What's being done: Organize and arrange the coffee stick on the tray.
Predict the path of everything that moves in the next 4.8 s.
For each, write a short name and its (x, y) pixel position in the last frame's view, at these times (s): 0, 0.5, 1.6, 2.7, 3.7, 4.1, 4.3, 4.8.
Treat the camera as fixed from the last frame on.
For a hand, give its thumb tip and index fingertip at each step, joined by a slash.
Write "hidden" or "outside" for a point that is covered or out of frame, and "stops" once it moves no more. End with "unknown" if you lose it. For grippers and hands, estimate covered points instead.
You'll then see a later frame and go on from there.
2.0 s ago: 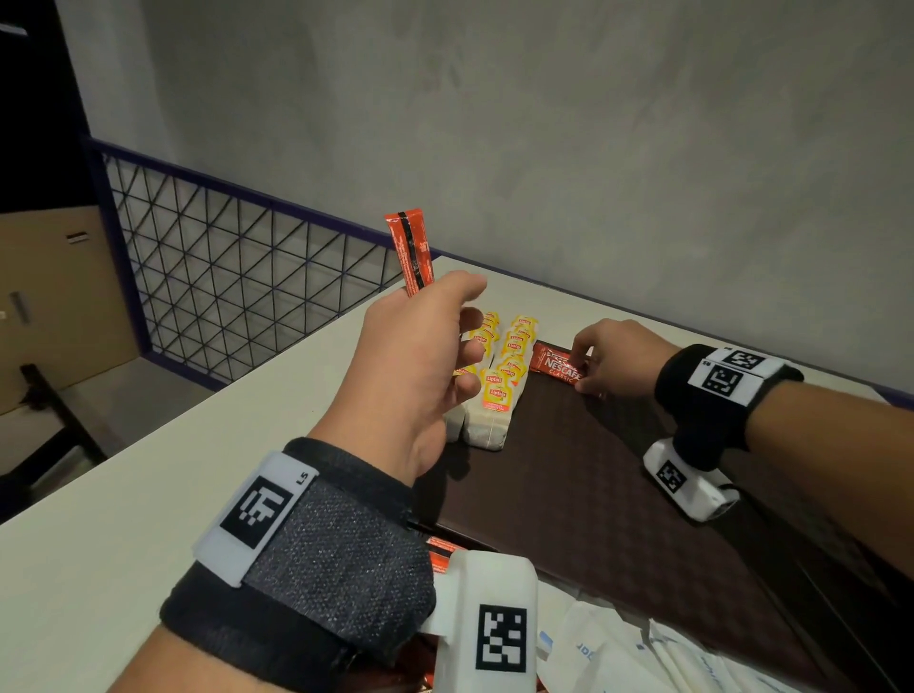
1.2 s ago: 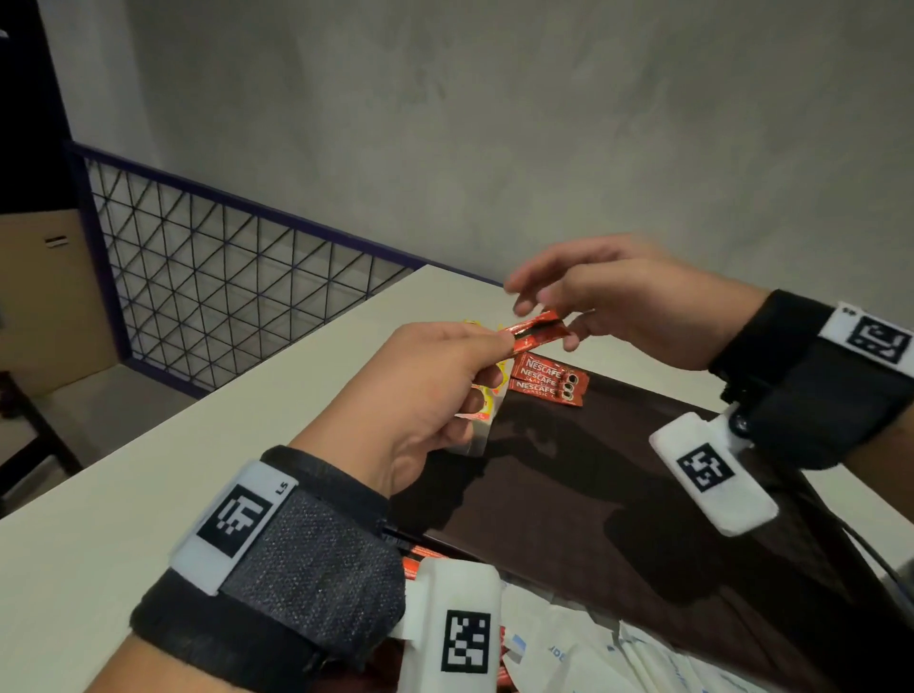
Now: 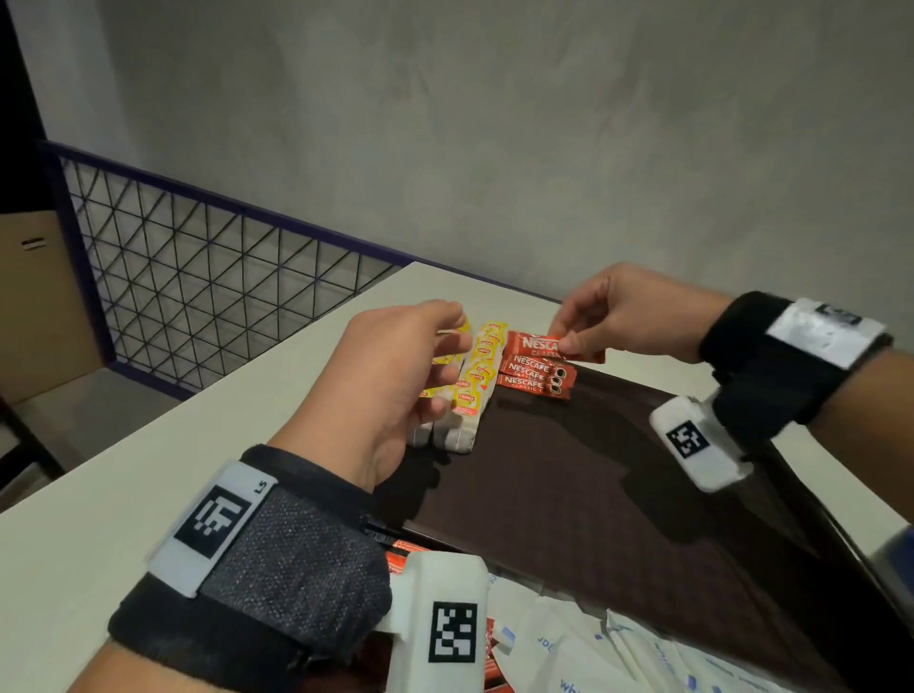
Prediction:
red Nescafe coffee stick: (551, 347) (533, 366) (534, 371) hidden hidden hidden hidden hidden
bunch of red coffee sticks: (398, 560) (398, 560) (398, 560) (337, 684) (387, 654) (379, 656) (379, 658) (386, 654)
left hand: (460, 310)/(474, 323) (458, 314)/(463, 325) (448, 264)/(447, 270) outside/(289, 653) outside/(344, 624) outside outside outside
right hand: (561, 351)/(554, 346) (540, 387)/(546, 377) (531, 362)/(543, 350) outside/(315, 666) outside/(422, 667) outside outside outside

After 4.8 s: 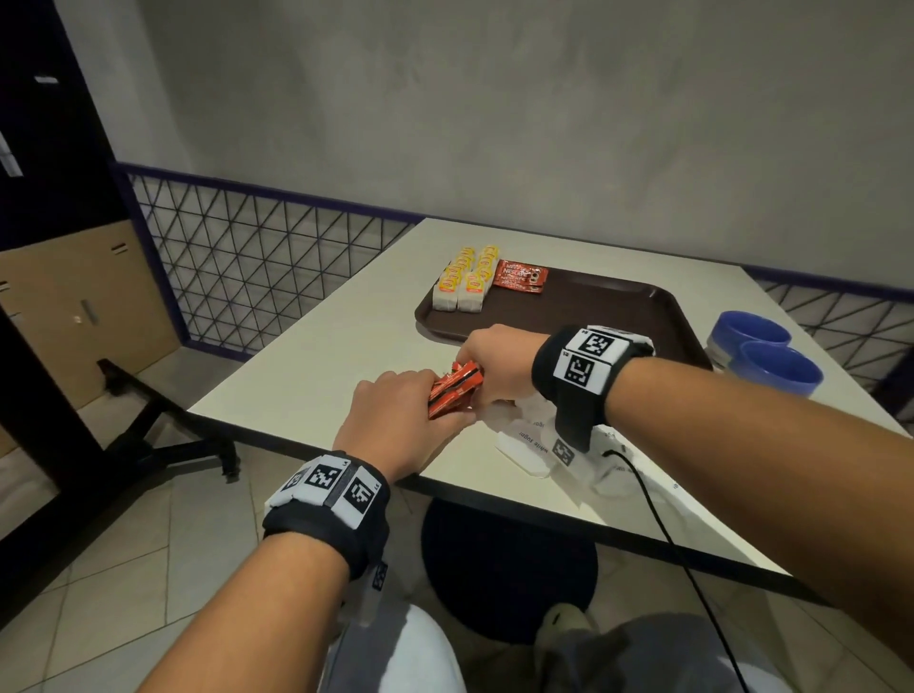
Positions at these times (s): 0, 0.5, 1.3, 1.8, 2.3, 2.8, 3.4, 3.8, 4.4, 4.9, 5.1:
bunch of red coffee sticks: (451, 390) (449, 389) (419, 380) (363, 361) (416, 381) (566, 265) (537, 260) (451, 229) (430, 249) stops
red Nescafe coffee stick: hidden hidden (672, 294) (727, 303) (719, 315) (658, 307) (623, 306) (556, 203) (510, 276) stops
red Nescafe coffee stick: hidden hidden (636, 301) (627, 318) (617, 327) (614, 333) (570, 306) (495, 244) (471, 254) stops
left hand: (473, 405)/(439, 405) (464, 401)/(429, 407) (437, 421)/(428, 392) (386, 357)/(393, 375) (429, 392)/(421, 399) (611, 296)/(569, 304) (570, 297)/(557, 293) (489, 238)/(478, 245) (465, 248)/(458, 256) stops
right hand: (474, 401)/(471, 395) (470, 381)/(475, 389) (652, 290)/(631, 282) (632, 318)/(610, 299) (627, 320)/(612, 305) (615, 331)/(594, 323) (622, 320)/(605, 316) (573, 221)/(570, 229) (523, 293)/(524, 286) (514, 293)/(516, 287) (511, 290)/(519, 287)

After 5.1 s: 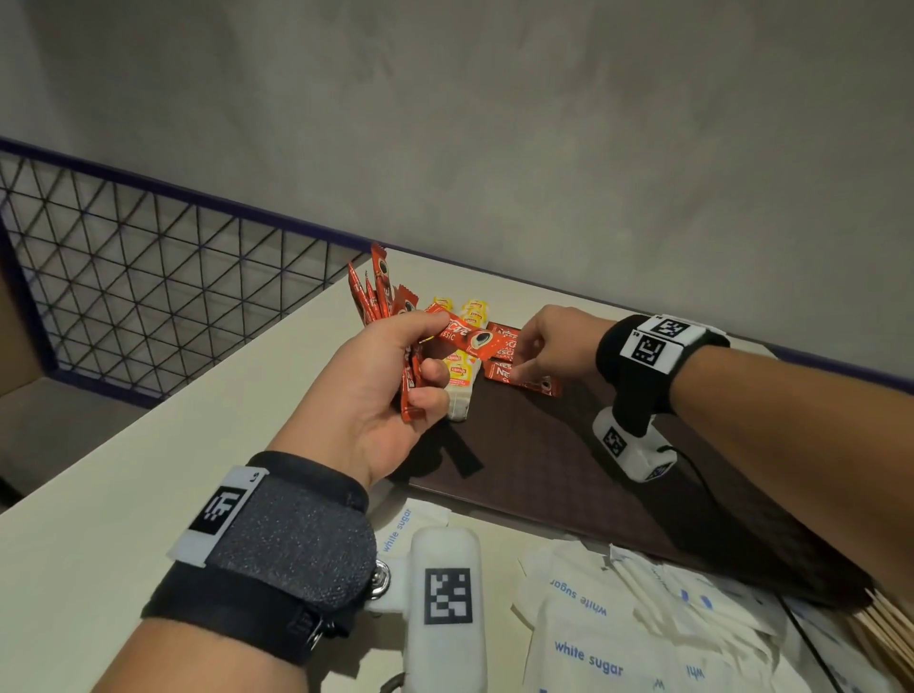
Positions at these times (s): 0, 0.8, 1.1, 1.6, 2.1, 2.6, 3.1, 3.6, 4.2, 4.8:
red Nescafe coffee stick: (520, 377) (525, 379) (518, 370) (522, 353) (528, 365) hidden hidden hidden hidden hidden
red Nescafe coffee stick: (464, 333) (462, 333) (462, 331) (472, 342) (480, 354) (489, 345) (521, 367) (518, 371) (515, 371) (511, 364)
left hand: (452, 321)/(440, 333) (449, 320)/(438, 334) (448, 319)/(436, 333) (453, 323)/(442, 334) (461, 325)/(452, 333) (462, 328)/(459, 335) (453, 319)/(452, 336) (453, 322)/(451, 334) (456, 323)/(451, 337) (452, 316)/(440, 340)
right hand: (508, 375)/(519, 370) (517, 388)/(514, 363) (511, 381)/(514, 360) (509, 364)/(503, 343) (510, 307)/(513, 309) (499, 336)/(493, 341) (535, 361)/(535, 362) (514, 353)/(525, 350) (510, 375)/(511, 369) (509, 373)/(515, 362)

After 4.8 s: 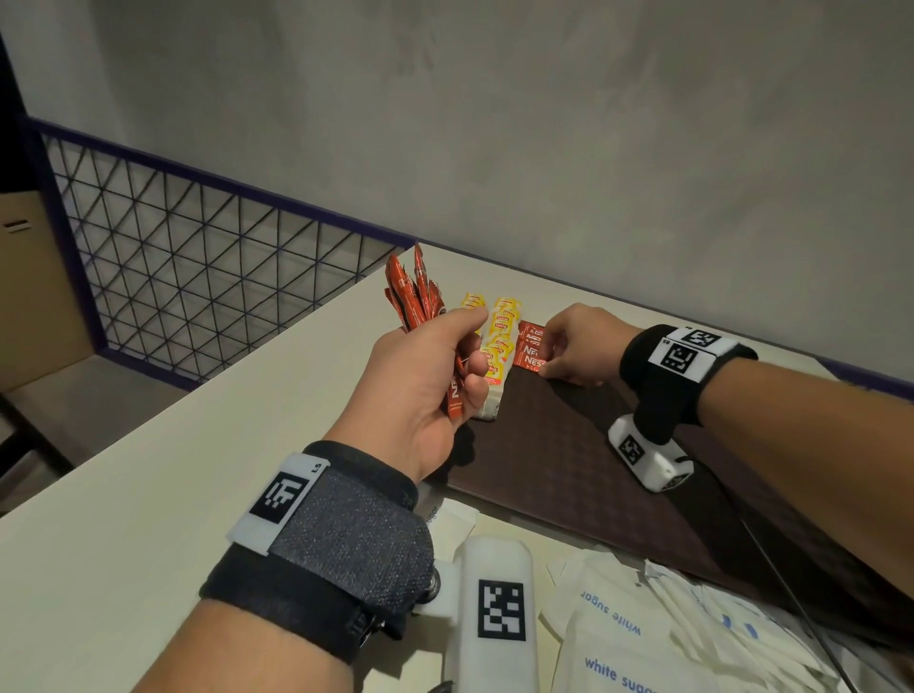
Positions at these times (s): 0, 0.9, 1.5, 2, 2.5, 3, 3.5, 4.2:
bunch of red coffee sticks: (423, 314) (496, 314) (527, 328) (506, 308) (419, 300) (420, 307) stops
red Nescafe coffee stick: hidden (523, 372) (605, 354) (616, 344) (607, 305) (555, 369) (551, 376) (554, 365)
left hand: (488, 313)/(475, 336) (547, 334)/(561, 355) (586, 367)/(581, 362) (568, 334)/(556, 343) (480, 294)/(485, 316) (470, 297)/(476, 323) stops
right hand: (540, 373)/(548, 363) (562, 298)/(556, 323) (581, 339)/(589, 378) (646, 323)/(664, 353) (642, 308)/(640, 313) (582, 374)/(586, 372) (541, 375)/(553, 364) (552, 367)/(551, 353)

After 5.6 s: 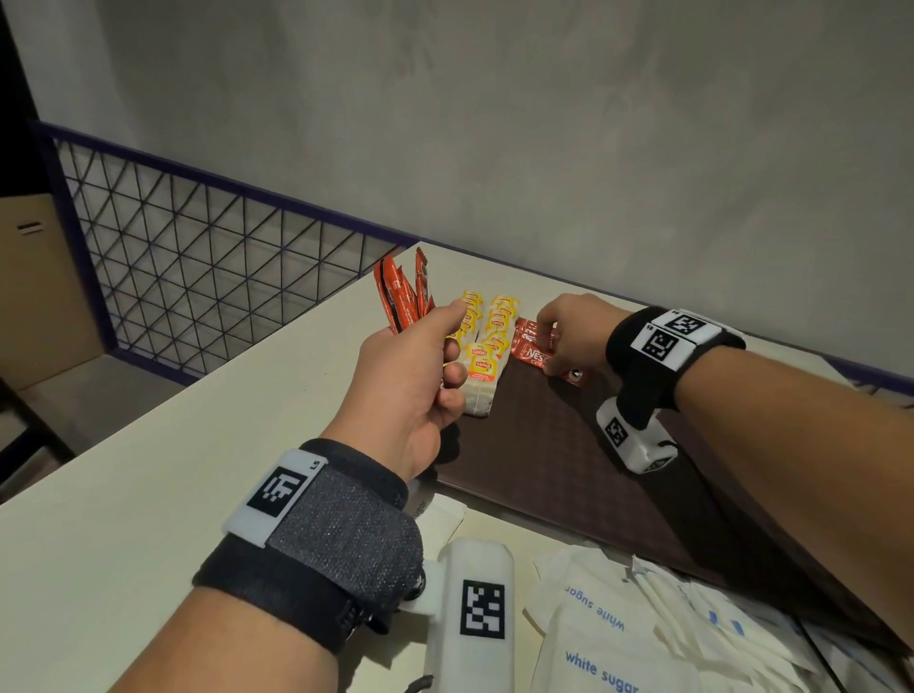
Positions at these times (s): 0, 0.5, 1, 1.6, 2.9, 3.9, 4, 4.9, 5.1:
bunch of red coffee sticks: (407, 307) (407, 304) (414, 309) (423, 310) (479, 305) (423, 295) stops
red Nescafe coffee stick: hidden hidden hidden hidden (517, 363) (574, 380) (566, 382) (545, 374) (544, 373)
red Nescafe coffee stick: hidden hidden hidden hidden (509, 304) (489, 299) stops
left hand: (467, 304)/(458, 329) (467, 304)/(459, 326) (461, 332)/(470, 336) (469, 322)/(482, 338) (529, 340)/(526, 352) (477, 303)/(491, 331) (481, 305)/(493, 331) stops
right hand: (546, 372)/(545, 350) (541, 369)/(540, 349) (545, 369)/(542, 349) (557, 380)/(563, 369) (548, 326)/(541, 308) (605, 392)/(604, 377) (594, 397)/(596, 380) (556, 398)/(575, 357) (556, 395)/(574, 355)

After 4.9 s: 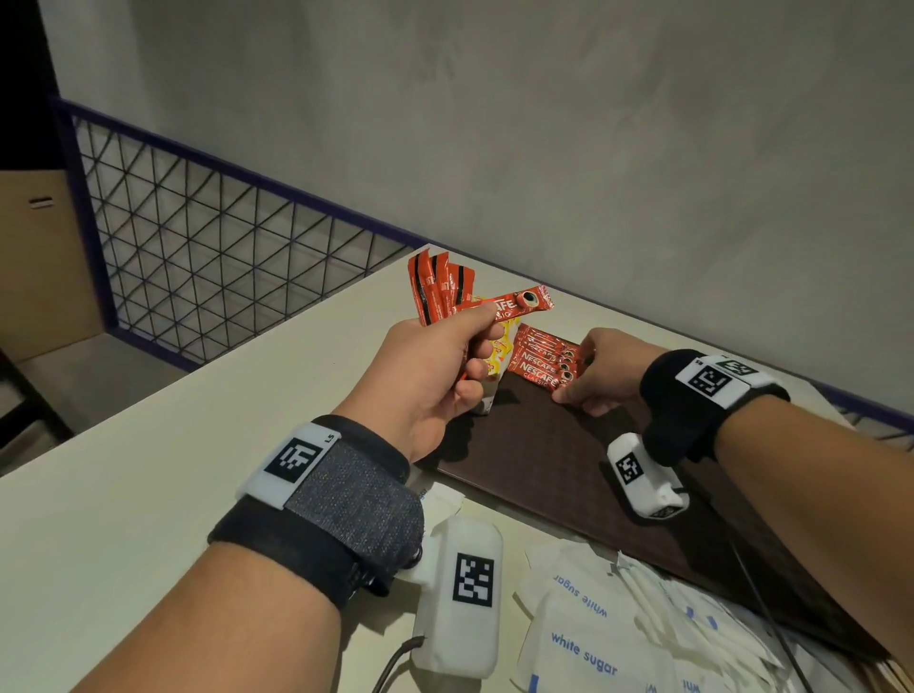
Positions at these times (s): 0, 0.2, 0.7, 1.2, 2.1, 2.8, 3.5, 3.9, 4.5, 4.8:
bunch of red coffee sticks: (443, 297) (441, 297) (442, 296) (443, 297) (466, 302) (440, 306) (450, 305) stops
red Nescafe coffee stick: (503, 307) (501, 306) (503, 307) (505, 306) (529, 318) (555, 377) (543, 384) (539, 388) (537, 402) (538, 393)
left hand: (495, 310)/(505, 337) (491, 311)/(502, 338) (493, 310)/(501, 337) (493, 311)/(501, 338) (516, 325)/(516, 349) (486, 309)/(487, 331) stops
right hand: (553, 402)/(573, 365) (553, 399)/(573, 362) (554, 396)/(569, 369) (564, 396)/(574, 356) (559, 288)/(547, 297) (573, 383)/(575, 376) (561, 388)/(564, 386) (543, 376)/(554, 372) (536, 408)/(539, 400) (538, 401)/(541, 386)

